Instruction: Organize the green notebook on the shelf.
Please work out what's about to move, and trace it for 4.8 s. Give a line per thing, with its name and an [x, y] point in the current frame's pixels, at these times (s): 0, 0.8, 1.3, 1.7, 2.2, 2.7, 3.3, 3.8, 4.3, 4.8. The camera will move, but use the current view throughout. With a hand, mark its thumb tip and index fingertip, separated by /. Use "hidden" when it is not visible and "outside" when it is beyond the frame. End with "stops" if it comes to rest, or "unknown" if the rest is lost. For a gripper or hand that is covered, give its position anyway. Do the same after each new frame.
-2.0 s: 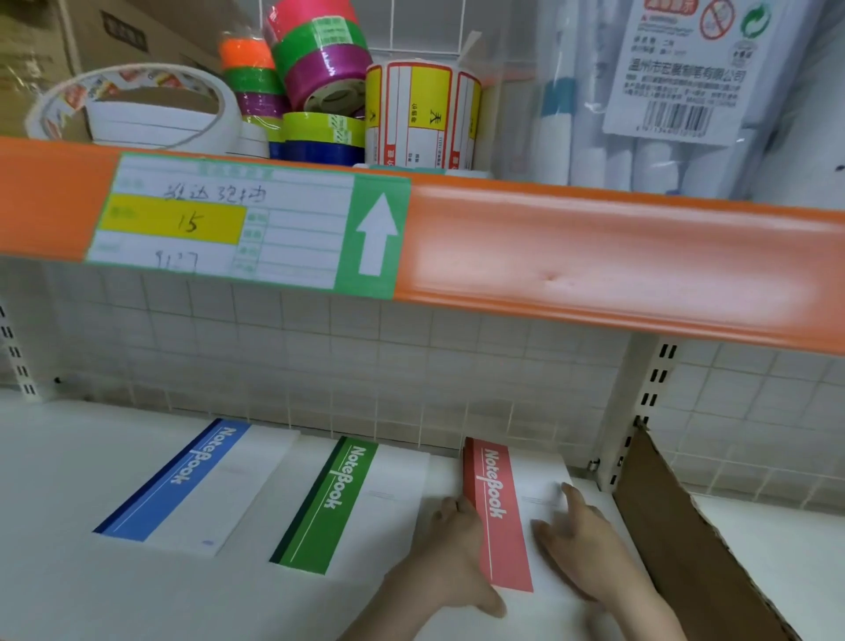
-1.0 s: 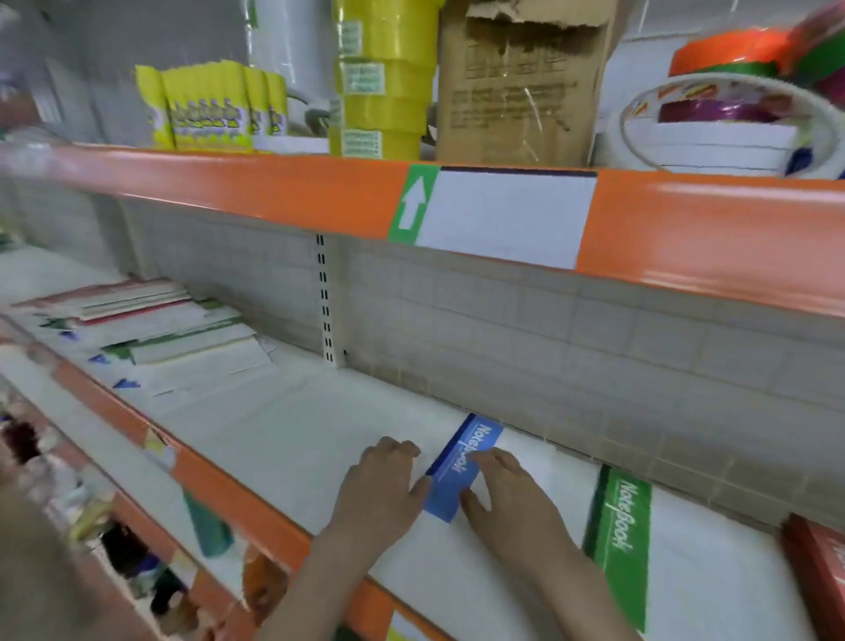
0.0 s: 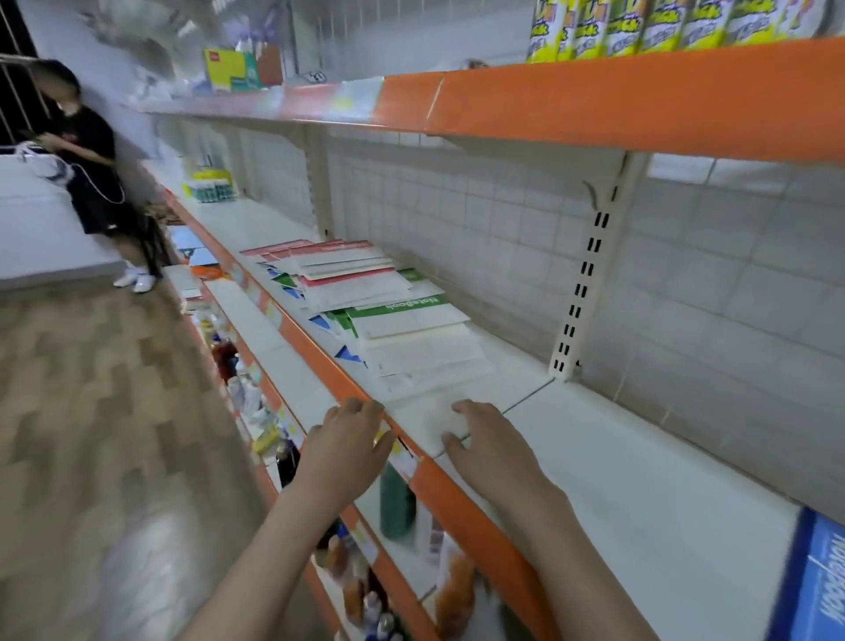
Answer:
bunch of red and white notebooks: [341, 260] [341, 260] [341, 260] [341, 260] [345, 265] [353, 272] [381, 291] [367, 279] [358, 265] [361, 271]
left hand: [397, 423]/[385, 400] [342, 301]/[342, 284] [348, 267]/[356, 254] [332, 254]/[345, 247] [323, 261]/[340, 250] [340, 258]/[344, 264] [345, 264]/[347, 256] [343, 243]/[347, 241] [333, 256]/[333, 237] [342, 229]/[351, 235]
right hand: [445, 425]/[451, 395] [371, 317]/[381, 299] [363, 292]/[379, 275] [342, 277]/[363, 267] [342, 264]/[353, 257] [351, 255]/[339, 272] [368, 277]/[388, 277] [297, 258]/[344, 240] [319, 239]/[339, 230] [287, 250]/[329, 230]

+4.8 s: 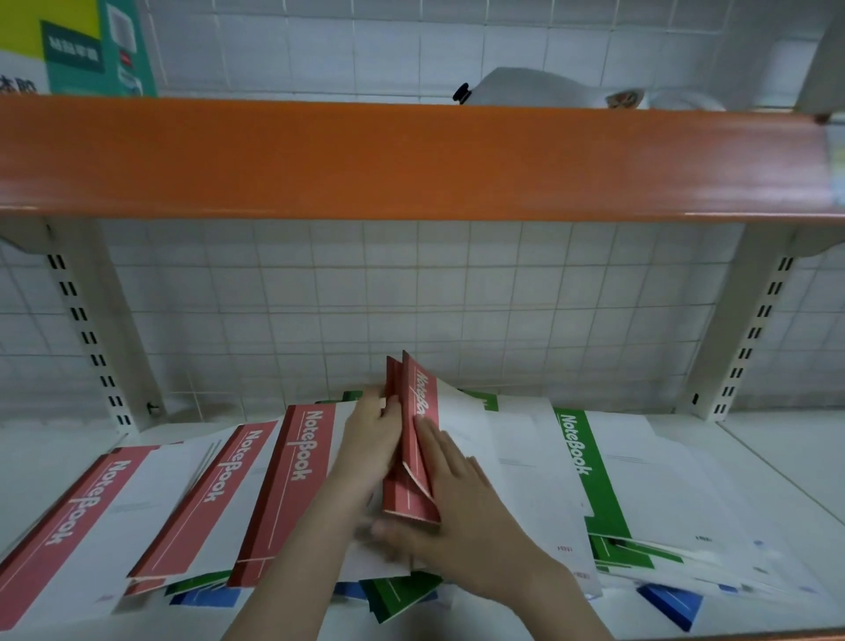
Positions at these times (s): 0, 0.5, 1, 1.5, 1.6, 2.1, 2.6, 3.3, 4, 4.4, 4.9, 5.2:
bunch of red and white notebooks: [446, 443] [465, 423] [466, 421] [445, 438] [448, 438] [467, 427] [447, 447] [399, 393] [415, 412] [518, 450] [723, 483] outside
left hand: [397, 391]/[405, 391] [421, 439]/[385, 417] [439, 430]/[420, 387] [395, 422]/[383, 418] [399, 418]/[399, 419] [401, 436]/[379, 421] [430, 425]/[417, 413] [355, 357]/[350, 333] [376, 378]/[385, 384] [466, 392]/[487, 416] [673, 413]/[686, 445] [832, 440]/outside
right hand: [371, 513]/[413, 408] [442, 438]/[437, 391] [449, 434]/[445, 391] [440, 445]/[433, 399] [424, 452]/[424, 404] [459, 440]/[452, 395] [375, 522]/[398, 444] [431, 381]/[432, 360] [469, 408]/[469, 435] [583, 434]/[569, 443] [829, 489]/[835, 520] outside

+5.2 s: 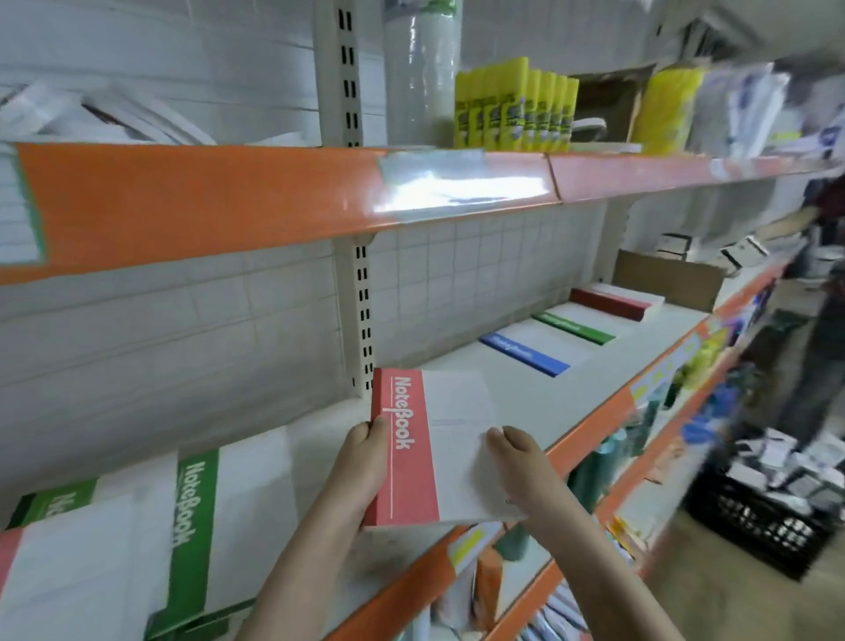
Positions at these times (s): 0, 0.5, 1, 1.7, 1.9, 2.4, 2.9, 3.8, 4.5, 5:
bunch of red and white notebooks: [440, 447] [603, 428] [678, 414] [696, 353] [696, 341] [682, 306] [667, 281] [640, 286] stops
left hand: [382, 408]/[408, 434] [545, 388]/[555, 409] [630, 381]/[644, 401] [658, 331]/[662, 348] [657, 324]/[666, 338] [648, 292]/[652, 305] [631, 285]/[639, 296] [606, 290]/[606, 300] [602, 294]/[608, 302] [610, 288]/[599, 298]
right hand: [494, 426]/[486, 449] [646, 421]/[636, 436] [721, 416]/[705, 428] [736, 351]/[725, 366] [730, 336]/[720, 356] [695, 305]/[693, 319] [665, 280]/[663, 294] [632, 283]/[636, 291] [630, 288]/[643, 291] [632, 283]/[646, 283]

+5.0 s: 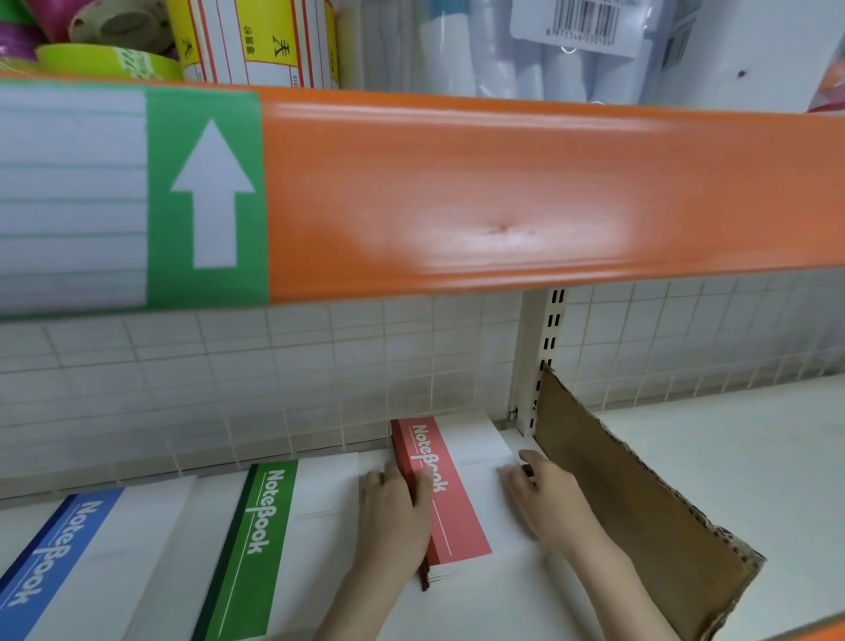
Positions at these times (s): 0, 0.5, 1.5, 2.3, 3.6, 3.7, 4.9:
left hand: [422, 461]/[410, 472] [422, 478]/[423, 472] [422, 475]/[427, 476] [270, 485]/[265, 452] outside outside unknown
right hand: [509, 459]/[526, 478] [527, 469]/[511, 473] [523, 466]/[518, 451] [337, 470]/[331, 438] outside outside unknown

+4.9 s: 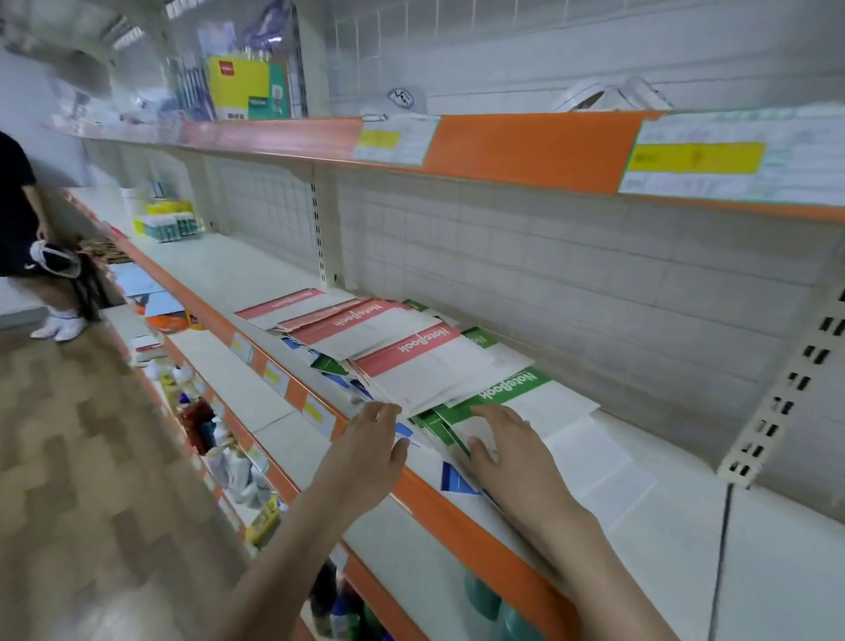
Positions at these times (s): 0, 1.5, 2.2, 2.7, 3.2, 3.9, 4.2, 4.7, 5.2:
bunch of red and white notebooks: [422, 365] [369, 337] [394, 345] [397, 347] [393, 335] [424, 342] [408, 335] [417, 341] [410, 337]
left hand: [407, 426]/[403, 394] [338, 319]/[344, 302] [383, 324]/[379, 298] [386, 325]/[382, 301] [375, 305]/[385, 294] [381, 323]/[382, 307] [383, 306]/[376, 290] [385, 297]/[396, 297] [382, 296]/[379, 286]
right hand: [473, 433]/[466, 404] [373, 328]/[384, 313] [409, 329]/[413, 318] [397, 326]/[407, 324] [320, 308]/[372, 300] [371, 310]/[401, 293] [361, 296]/[389, 284] [369, 317]/[393, 289] [366, 312]/[387, 286]

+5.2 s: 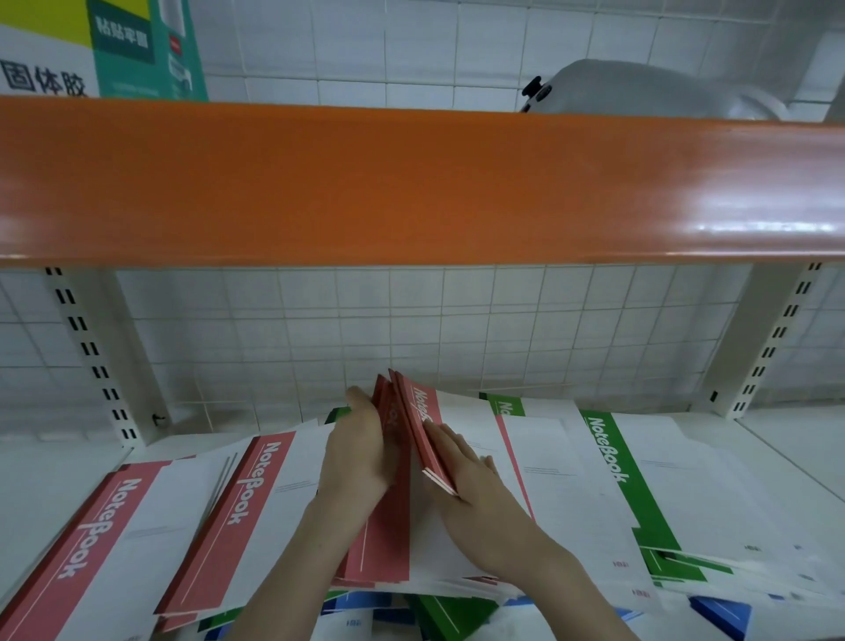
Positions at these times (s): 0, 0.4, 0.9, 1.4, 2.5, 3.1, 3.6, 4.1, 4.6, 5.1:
bunch of red and white notebooks: [456, 456] [449, 452] [479, 440] [505, 418] [572, 456] [561, 454] [527, 380] [474, 398] [462, 403] [517, 488]
left hand: [389, 422]/[374, 408] [388, 374]/[410, 399] [406, 433]/[406, 444] [502, 468]/[475, 410] [510, 439]/[486, 415] [530, 436]/[523, 417] [484, 365]/[483, 343] [446, 379]/[439, 369] [455, 410]/[434, 385] [460, 425]/[469, 426]
right hand: [427, 468]/[421, 405] [386, 506]/[425, 408] [447, 449]/[452, 395] [487, 431]/[491, 378] [545, 490]/[535, 414] [543, 484]/[534, 427] [556, 391]/[548, 363] [527, 388]/[508, 372] [526, 405]/[506, 416] [595, 473]/[576, 506]

